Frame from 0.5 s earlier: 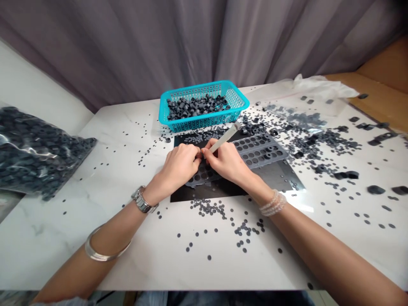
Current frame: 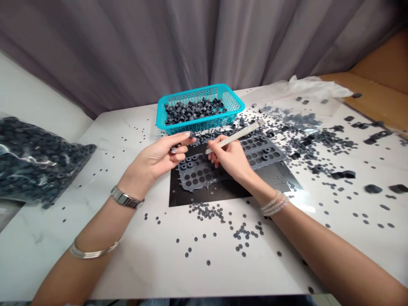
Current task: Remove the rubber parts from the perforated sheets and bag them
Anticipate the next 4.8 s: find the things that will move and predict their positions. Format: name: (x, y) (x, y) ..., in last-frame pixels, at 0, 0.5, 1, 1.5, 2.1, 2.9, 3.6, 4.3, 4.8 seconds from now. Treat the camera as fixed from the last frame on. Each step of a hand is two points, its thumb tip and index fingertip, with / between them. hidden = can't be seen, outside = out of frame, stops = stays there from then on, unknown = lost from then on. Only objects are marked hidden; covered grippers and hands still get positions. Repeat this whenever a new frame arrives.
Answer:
flat metal tweezers: (234, 137) (241, 135) (238, 136) (233, 137) (219, 139) (232, 136) (235, 136) (217, 144) (216, 143)
gray perforated rubber sheet: (224, 169) (224, 169) (224, 169) (224, 169) (236, 158) (223, 168) (223, 168) (235, 159) (235, 159)
few small black rubber parts: (182, 144) (188, 147) (172, 107) hidden hidden hidden hidden hidden hidden
few small black rubber parts: hidden hidden hidden hidden (197, 156) (189, 135) (191, 135) (192, 161) (190, 158)
left hand: (189, 135)/(188, 137) (196, 134)/(200, 137) (173, 93)/(170, 89) (189, 126)/(192, 125) (195, 157)/(200, 160) (186, 137)/(188, 131) (185, 137)/(187, 128) (191, 164)/(193, 164) (187, 153)/(187, 157)
right hand: (209, 142)/(212, 150) (215, 137)/(220, 146) (212, 138)/(217, 148) (210, 139)/(213, 149) (201, 148)/(204, 156) (207, 139)/(210, 148) (208, 140)/(211, 148) (196, 155)/(198, 163) (197, 155)/(200, 163)

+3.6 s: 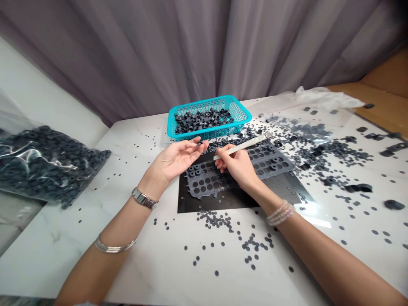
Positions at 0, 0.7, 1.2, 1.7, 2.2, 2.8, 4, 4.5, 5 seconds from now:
flat metal tweezers: (242, 145) (225, 152) (224, 152) (246, 146) (244, 147) (239, 146) (221, 150) (248, 145) (242, 146)
gray perforated rubber sheet: (232, 177) (243, 168) (243, 168) (232, 177) (232, 177) (232, 177) (241, 168) (232, 176) (232, 176)
few small black rubber parts: (200, 144) (200, 168) (199, 165) (194, 151) (196, 152) (188, 153) hidden (195, 148) (193, 149)
left hand: (194, 145)/(197, 137) (199, 171)/(201, 171) (195, 160)/(195, 164) (198, 148)/(200, 147) (201, 143)/(201, 147) (191, 149)/(194, 143) (189, 141)/(187, 142) (199, 142)/(203, 141) (192, 139)/(198, 135)
right hand: (216, 148)/(219, 156) (204, 163)/(206, 170) (205, 163)/(208, 170) (219, 146)/(223, 155) (218, 147)/(222, 156) (214, 149)/(219, 157) (203, 158)/(206, 165) (223, 144)/(226, 152) (216, 147)/(220, 156)

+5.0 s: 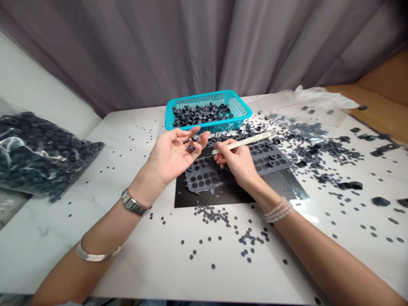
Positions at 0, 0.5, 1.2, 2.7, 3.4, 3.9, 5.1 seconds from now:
flat metal tweezers: (243, 142) (222, 150) (217, 151) (217, 148) (212, 147) (245, 140) (275, 132)
gray perforated rubber sheet: (231, 173) (237, 165) (238, 165) (236, 164) (237, 164) (230, 168) (230, 168)
few small black rubber parts: (193, 144) (193, 164) (192, 164) (191, 155) (187, 144) (183, 135) hidden
left hand: (192, 133)/(199, 129) (189, 166)/(191, 166) (188, 163)/(188, 167) (190, 153)/(189, 156) (190, 160)/(190, 167) (187, 131)/(187, 129) (178, 50)/(175, 78)
right hand: (216, 143)/(220, 152) (197, 158)/(201, 168) (198, 160)/(200, 168) (196, 154)/(199, 162) (196, 156)/(199, 164) (217, 138)/(219, 146) (261, 118)/(248, 126)

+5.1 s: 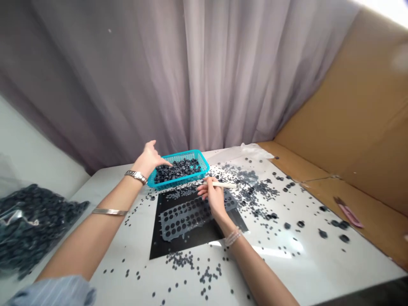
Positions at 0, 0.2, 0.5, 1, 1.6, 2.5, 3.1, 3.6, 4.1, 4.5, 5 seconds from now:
flat metal tweezers: (220, 184) (239, 187) (252, 204) (238, 206) (336, 209) (320, 237) (257, 212) (223, 198) (209, 208) stops
gray perforated rubber sheet: (194, 213) (194, 213) (194, 213) (200, 210) (267, 184) (266, 205) (163, 213) stops
clear zip bag of rubber parts: (33, 226) (33, 226) (33, 226) (33, 226) (33, 226) (33, 226) (33, 226) (35, 216) (37, 208) (73, 201) (64, 204)
right hand: (209, 176)/(205, 180) (229, 175)/(223, 180) (242, 191)/(250, 195) (239, 199)/(240, 196) (312, 194)/(328, 197) (292, 202)/(282, 201) unknown

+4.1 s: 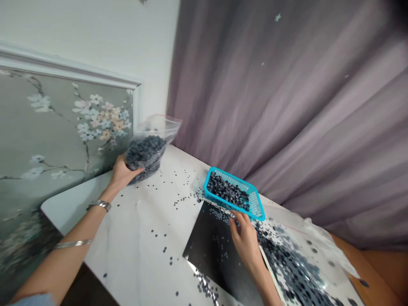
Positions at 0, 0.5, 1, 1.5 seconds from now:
clear zip bag of rubber parts: (147, 153) (161, 163) (160, 164) (153, 160)
left hand: (143, 167)/(134, 155) (150, 175)/(147, 160) (147, 174)/(150, 159) (160, 162)/(166, 148)
right hand: (232, 218)/(229, 212) (199, 186)/(204, 174) (191, 179)/(196, 170) (185, 163)/(182, 165)

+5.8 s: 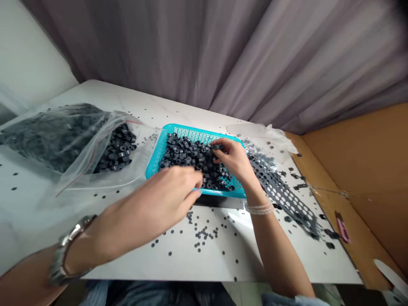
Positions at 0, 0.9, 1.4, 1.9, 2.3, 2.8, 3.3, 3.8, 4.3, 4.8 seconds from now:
handful of black rubber parts: (216, 151) (217, 158) (222, 136) (203, 147) (200, 144) (198, 144) (195, 140) (189, 138) (196, 146) (196, 144)
left hand: (206, 178)/(207, 182) (210, 134)/(210, 136) (202, 144)/(199, 141) (198, 137)/(203, 133) (205, 134)/(208, 129) (201, 133)/(203, 126) (196, 132)/(198, 123) (191, 129)/(193, 118) (199, 135)/(205, 127) (202, 134)/(207, 129)
right hand: (215, 150)/(209, 145) (216, 161)/(210, 160) (228, 138)/(224, 135) (216, 144)/(210, 133) (217, 143)/(213, 138) (217, 142)/(213, 135) (215, 141)/(212, 130) (231, 132)/(224, 130) (211, 140)/(210, 139) (216, 139)/(216, 134)

